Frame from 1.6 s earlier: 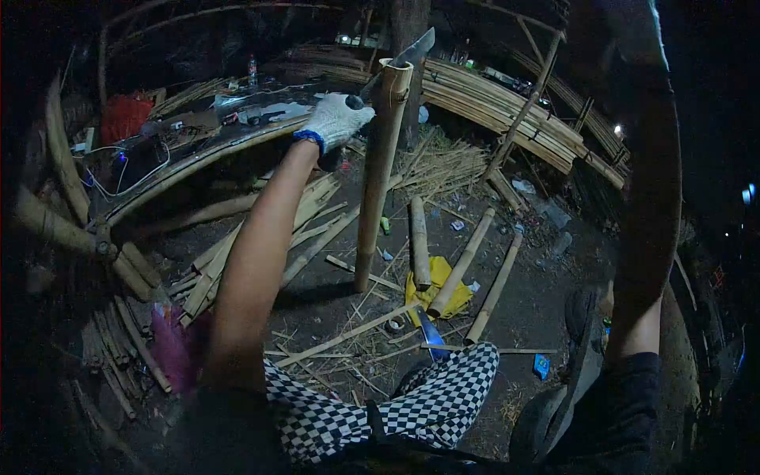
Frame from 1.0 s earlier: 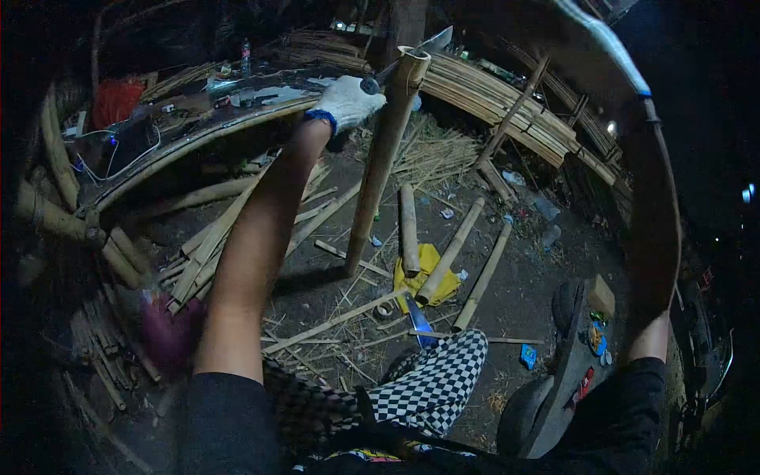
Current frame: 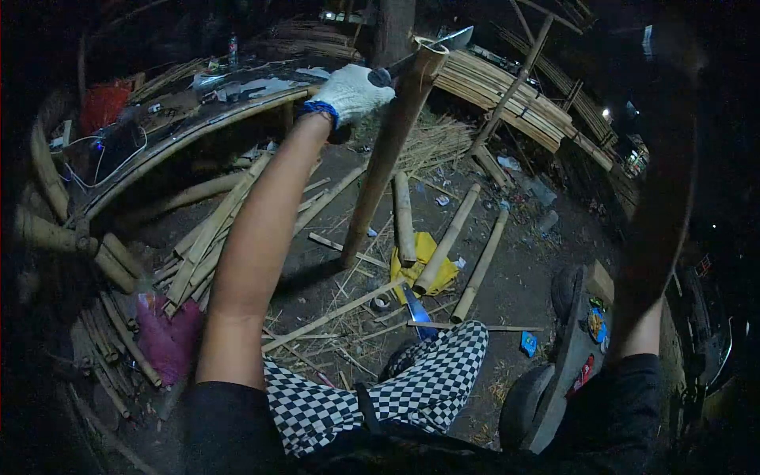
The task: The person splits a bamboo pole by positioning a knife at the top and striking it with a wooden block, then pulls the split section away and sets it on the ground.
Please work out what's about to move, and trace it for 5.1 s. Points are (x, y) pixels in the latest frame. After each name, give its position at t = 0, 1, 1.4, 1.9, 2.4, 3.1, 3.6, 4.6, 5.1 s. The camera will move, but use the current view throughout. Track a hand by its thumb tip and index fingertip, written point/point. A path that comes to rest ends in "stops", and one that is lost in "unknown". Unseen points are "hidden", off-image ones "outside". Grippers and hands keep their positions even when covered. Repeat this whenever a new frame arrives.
long bamboo pole: (388, 148) (386, 147) (381, 140) (381, 145) (386, 145) (382, 145) (374, 144) (371, 146) (368, 149)
large knife: (413, 61) (388, 77) (390, 78) (385, 89) (372, 117) (367, 124) (367, 121) (350, 159) (347, 166)
wooden block: (482, 72) (482, 98) (590, 82) (511, 94) (465, 125) (447, 150) (525, 101) (446, 157) (419, 180)
left hand: (393, 95)/(374, 94) (365, 101)/(352, 95) (353, 109)/(346, 102) (352, 117)/(337, 109) (357, 129)/(339, 124) (351, 149)/(335, 138) (336, 150)/(325, 142) (330, 183)/(327, 182) (333, 185)/(321, 189)
right hand: (595, 1)/outside (478, 114)/(495, 106) (624, 34)/(619, 22) (510, 110)/(525, 100) (469, 158)/(478, 142) (448, 169)/(458, 158) (511, 96)/(522, 80) (445, 173)/(460, 158) (422, 184)/(439, 164)

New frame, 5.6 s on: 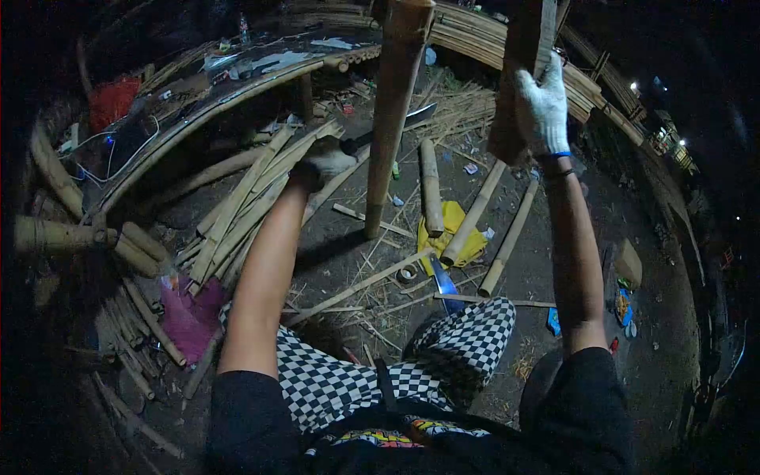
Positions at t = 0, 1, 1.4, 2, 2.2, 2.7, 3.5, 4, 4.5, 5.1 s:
long bamboo pole: (389, 113) (398, 115) (386, 118) (393, 112) (392, 116) (381, 127) (376, 141) (362, 121) (374, 128) (384, 128)
large knife: (372, 137) (366, 164) (368, 157) (372, 163) (372, 162) (357, 178) (343, 194) (343, 192) (353, 188) (358, 182)
wooden block: (524, 71) (428, 165) (515, 75) (484, 91) (529, 102) (411, 190) (390, 241) (397, 213) (537, 159) (439, 186)
left hand: (353, 153)/(343, 145) (358, 183)/(350, 177) (349, 182)/(340, 179) (354, 182)/(348, 181) (354, 182)/(348, 180) (354, 197)/(340, 190) (338, 209)/(317, 205) (335, 206)/(319, 203) (336, 206)/(326, 203) (337, 189)/(326, 188)
right hand: (511, 72)/(522, 59) (430, 189)/(444, 176) (493, 96)/(511, 76) (473, 126)/(488, 108) (474, 147)/(496, 129) (409, 227)/(423, 218) (375, 295)/(375, 287) (383, 286)/(386, 275) (459, 215)/(470, 192) (427, 247)/(428, 250)

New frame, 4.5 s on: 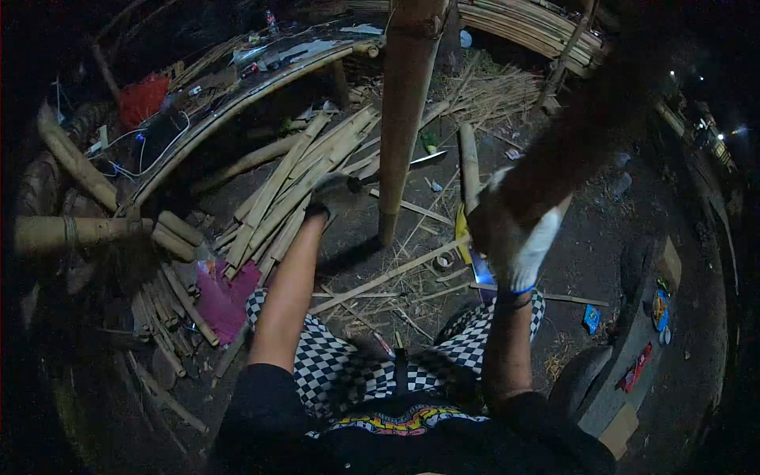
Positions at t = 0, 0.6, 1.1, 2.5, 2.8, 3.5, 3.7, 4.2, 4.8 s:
long bamboo pole: (401, 113) (412, 112) (413, 118) (422, 122) (419, 124) (411, 127) (410, 126) (403, 121) (402, 128)
wooden block: (564, 142) (466, 172) (438, 203) (526, 182) (459, 200) (440, 213) (528, 142) (429, 220) (431, 200)
left hand: (364, 192)/(355, 190) (365, 176)/(355, 174) (366, 176)/(357, 174) (369, 168)/(363, 164) (370, 163)/(364, 162) (362, 170)/(357, 165) (361, 167)/(355, 164) (352, 170)/(350, 166) (354, 165)/(349, 163)
right hand: (478, 205)/(491, 180) (452, 237)/(455, 239) (436, 252)/(444, 253) (458, 227)/(462, 221) (448, 248)/(449, 249) (439, 261)/(442, 262) (489, 206)/(496, 203) (427, 271)/(429, 266) (427, 250)/(426, 253)

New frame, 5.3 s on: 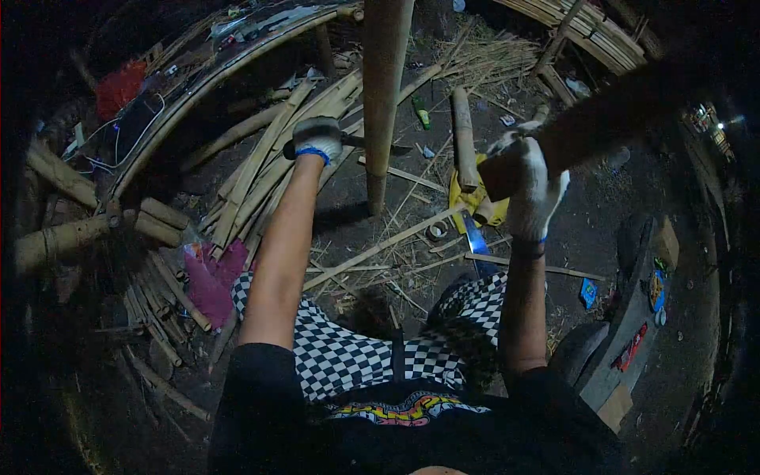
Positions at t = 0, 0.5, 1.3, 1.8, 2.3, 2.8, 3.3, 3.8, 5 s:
long bamboo pole: (381, 89) (356, 88) (342, 88) (345, 94) (322, 102) (311, 84) (359, 55) (361, 71) (347, 80)
large knife: (361, 144) (349, 145) (342, 148) (337, 148) (332, 157) (337, 155) (334, 142) (341, 147) (328, 168)
wooden block: (588, 125) (433, 171) (432, 134) (392, 187) (529, 111) (438, 157) (365, 87) (356, 99) (331, 94)
left hand: (332, 134)/(328, 132) (319, 139)/(313, 137) (317, 145)/(309, 143) (316, 144)/(310, 143) (312, 153)/(303, 152) (316, 148)/(307, 143) (340, 137)/(337, 119) (334, 157)/(320, 141) (331, 171)/(314, 166)
right hand: (531, 158)/(510, 139) (432, 224)/(427, 219) (426, 209)/(427, 203) (400, 230)/(401, 233) (461, 155)/(458, 149) (418, 233)/(417, 230) (392, 187)/(409, 155) (391, 196)/(409, 167) (370, 195)/(389, 151)

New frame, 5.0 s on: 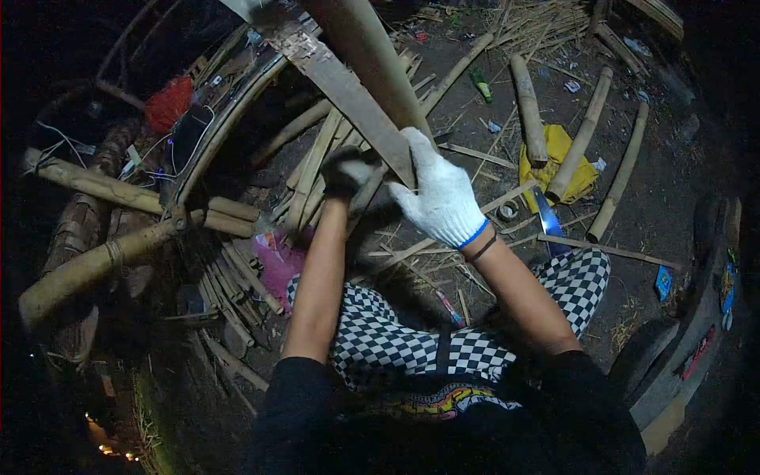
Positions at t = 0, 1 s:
wooden block: (338, 89) (394, 153)
right hand: (400, 187)/(414, 138) (434, 213)/(447, 188)

